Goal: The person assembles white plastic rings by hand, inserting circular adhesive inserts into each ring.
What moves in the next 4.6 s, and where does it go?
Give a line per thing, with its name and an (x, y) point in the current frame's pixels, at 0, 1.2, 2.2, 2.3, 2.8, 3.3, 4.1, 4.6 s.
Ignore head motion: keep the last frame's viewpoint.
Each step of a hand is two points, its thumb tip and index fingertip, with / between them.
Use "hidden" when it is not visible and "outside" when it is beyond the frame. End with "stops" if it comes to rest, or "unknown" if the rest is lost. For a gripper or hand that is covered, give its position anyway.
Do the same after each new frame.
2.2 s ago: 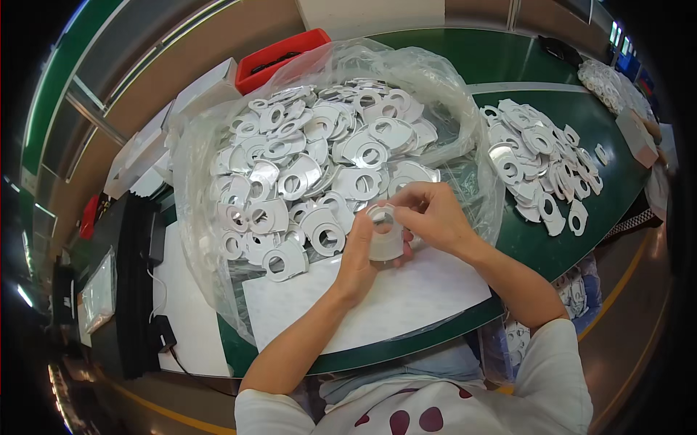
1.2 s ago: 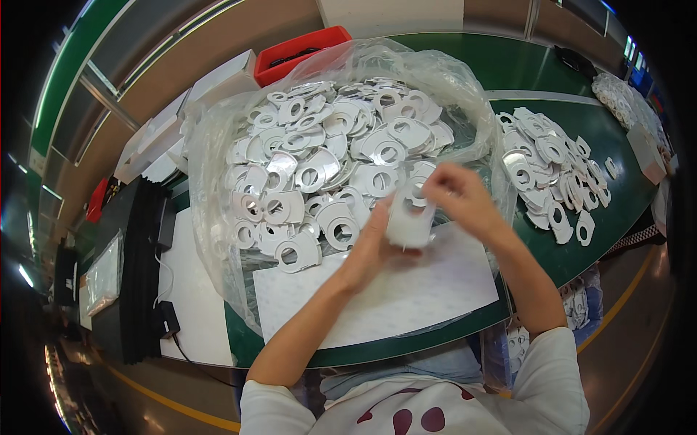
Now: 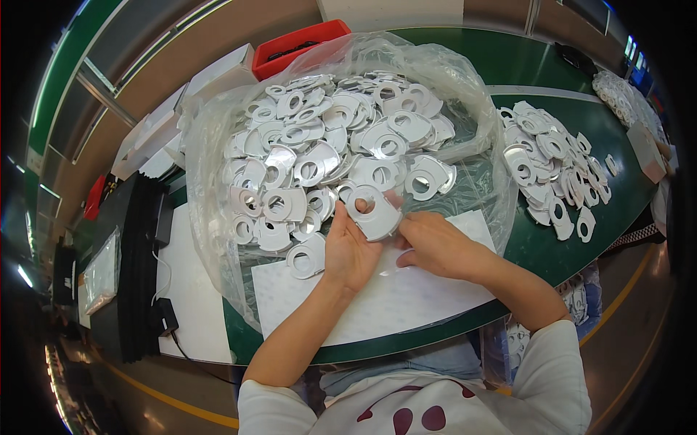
white plastic ring plate: (372, 213) (393, 229) (397, 230) (397, 230) (400, 232) (409, 238) (407, 209) hidden
translucent circular adhesive insert: hidden (395, 215) (392, 216) (393, 215) (395, 221) (406, 226) hidden hidden
left hand: (335, 200)/(371, 190) (358, 205)/(407, 209) (397, 220)/(407, 218) (397, 222)/(406, 219) (403, 228)/(410, 210) (367, 206)/(421, 206) (365, 199)/(398, 200) (308, 274)/(286, 250)
right hand: (405, 266)/(407, 247) (409, 217)/(421, 201) (410, 221)/(421, 209) (409, 221)/(421, 209) (418, 206)/(416, 194) (412, 215)/(422, 219) (426, 184)/(427, 191) (411, 217)/(411, 212)

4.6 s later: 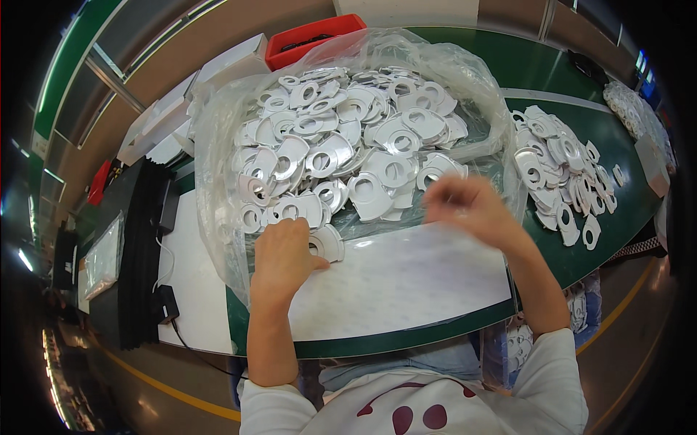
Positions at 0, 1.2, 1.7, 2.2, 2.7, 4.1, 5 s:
white plastic ring plate: (325, 246) (409, 223) (408, 224) (409, 224) (406, 224) (417, 231) (582, 113)
white plastic ring plate: (294, 210) (294, 210) (294, 210) (294, 210) (294, 210) (294, 210) (312, 203)
translucent circular adhesive insert: hidden (446, 181) (406, 212) (405, 213) (401, 212) (416, 220) hidden
left hand: (319, 265)/(298, 240) (378, 197)/(425, 201) (377, 199)/(416, 211) (377, 199)/(415, 211) (370, 200)/(414, 206) (379, 196)/(435, 216) (305, 218)/(295, 210)
right hand: (432, 212)/(431, 207) (461, 197)/(459, 196) (421, 211)/(422, 213) (420, 212)/(423, 215) (430, 205)/(429, 195) (432, 208)/(438, 209) (397, 290)/(393, 268)

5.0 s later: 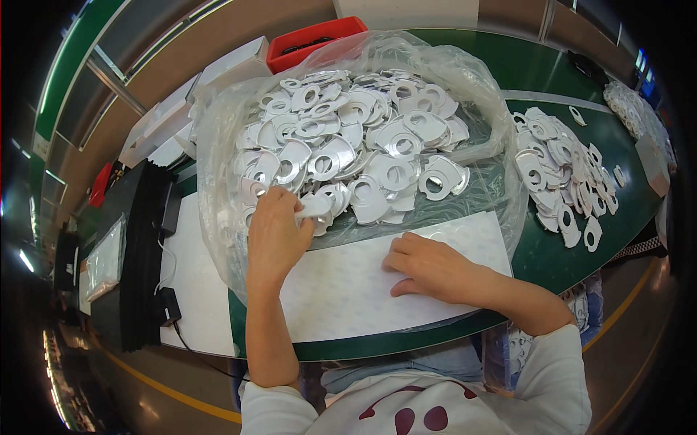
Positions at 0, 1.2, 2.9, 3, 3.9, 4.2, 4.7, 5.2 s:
white plastic ring plate: (311, 207) (394, 223) (400, 227) (401, 227) (408, 238) (482, 113) hidden hidden
white plastic ring plate: hidden (283, 223) (283, 223) (283, 223) (283, 223) (283, 223) (279, 223) (254, 219)
translucent circular adhesive insert: hidden (395, 209) (397, 214) (397, 213) (410, 226) hidden hidden hidden
left hand: (304, 222)/(295, 215) (362, 197)/(408, 202) (401, 219)/(411, 206) (402, 218)/(413, 205) (368, 201)/(413, 199) (364, 201)/(354, 182) (276, 214)/(254, 216) (241, 214)/(234, 216)
right hand: (396, 293)/(393, 271) (414, 205)/(423, 197) (419, 210)/(411, 197) (419, 212)/(409, 200) (423, 233)/(436, 218) (505, 139)/(499, 136) (433, 186)/(429, 176) (409, 212)/(407, 206)

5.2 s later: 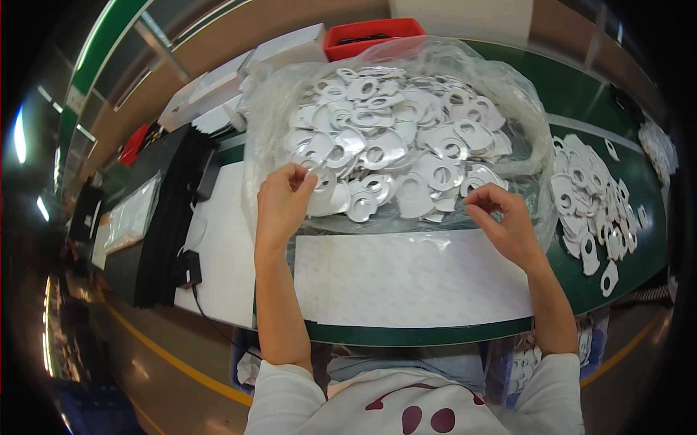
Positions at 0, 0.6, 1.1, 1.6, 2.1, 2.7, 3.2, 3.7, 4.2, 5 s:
white plastic ring plate: (320, 191) (152, 345) (131, 349) (153, 316) (357, 234) (432, 220) (436, 219) stops
translucent circular adhesive insert: hidden hidden hidden hidden hidden hidden hidden (475, 237) (441, 212) (440, 211)
white adhesive backing sheet: (414, 278) (414, 278) (414, 278) (414, 278) (414, 278) (428, 275) (433, 274) stops
left hand: (312, 184)/(302, 185) (155, 360)/(152, 359) (146, 361)/(144, 360) (139, 326)/(142, 330) (323, 207)/(345, 229) (411, 199)/(443, 204) (415, 197)/(447, 203) (417, 198)/(451, 206) stops
right hand: (469, 210)/(468, 205) (424, 235)/(424, 230) (416, 238)/(417, 234) (432, 248)/(436, 242) (479, 285)/(483, 263) (456, 299)/(460, 287) (460, 296)/(465, 286) (485, 246)/(488, 244) (454, 214)/(456, 214) (454, 213)/(457, 215)

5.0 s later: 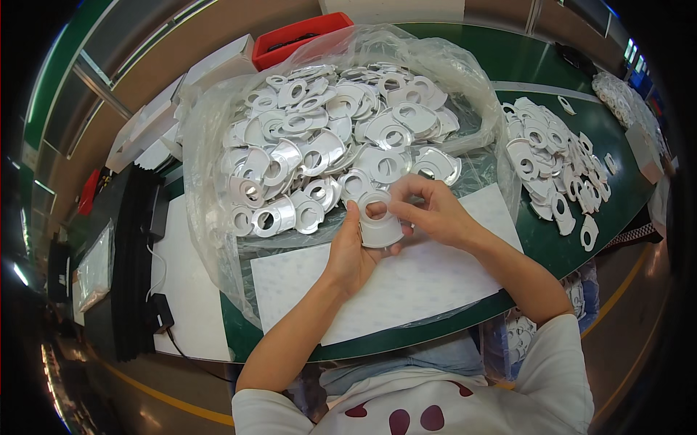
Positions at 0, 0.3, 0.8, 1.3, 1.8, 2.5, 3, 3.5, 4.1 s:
white plastic ring plate: (379, 220) (379, 220) (388, 226) (389, 234) (572, 111) hidden hidden hidden hidden
white plastic ring plate: hidden hidden (250, 168) (250, 168) (250, 168) (330, 199) (368, 214) (371, 214) (379, 219)
translucent circular adhesive insert: (376, 208) (375, 207) (387, 215) (391, 223) hidden hidden hidden hidden hidden
left hand: (348, 200)/(391, 202) (347, 200)/(389, 202) (347, 201)/(406, 211) (346, 201)/(406, 225) (234, 187)/(228, 161) (301, 188)/(329, 179) (333, 198)/(373, 191) (336, 198)/(376, 194) (344, 200)/(391, 200)
right hand: (392, 207)/(397, 207) (395, 207)/(401, 200) (402, 206)/(401, 202) (403, 229)/(415, 211) (565, 125)/(558, 118) (398, 256)/(403, 234) (408, 251)/(412, 228) (425, 256)/(429, 247) (395, 208)/(396, 206)

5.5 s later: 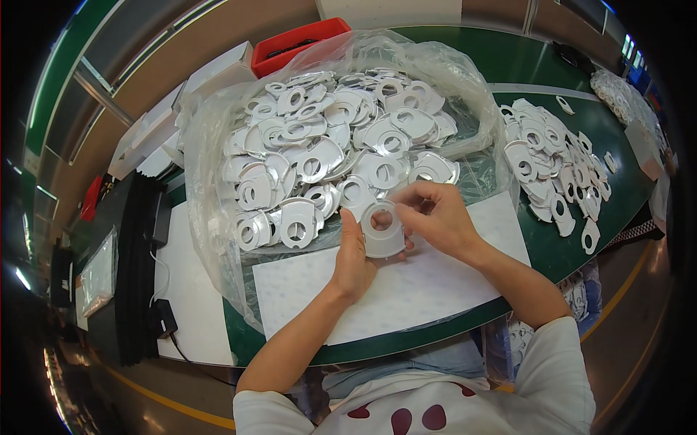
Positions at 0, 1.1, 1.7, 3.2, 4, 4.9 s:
white plastic ring plate: (382, 229) (571, 123) hidden hidden hidden hidden
white plastic ring plate: (297, 223) (296, 220) (309, 208) (373, 237) (375, 241) (378, 236)
translucent circular adhesive insert: hidden hidden hidden (411, 183) (404, 177) (376, 225)
left hand: (336, 208)/(397, 214) (304, 244)/(289, 229) (316, 223)/(312, 230) (363, 211)/(391, 225) (373, 219)/(394, 231) (346, 214)/(392, 220)
right hand: (397, 211)/(396, 207) (550, 122)/(542, 117) (393, 291)/(394, 271) (422, 198)/(422, 200) (422, 179)/(414, 186) (393, 225)/(394, 224)

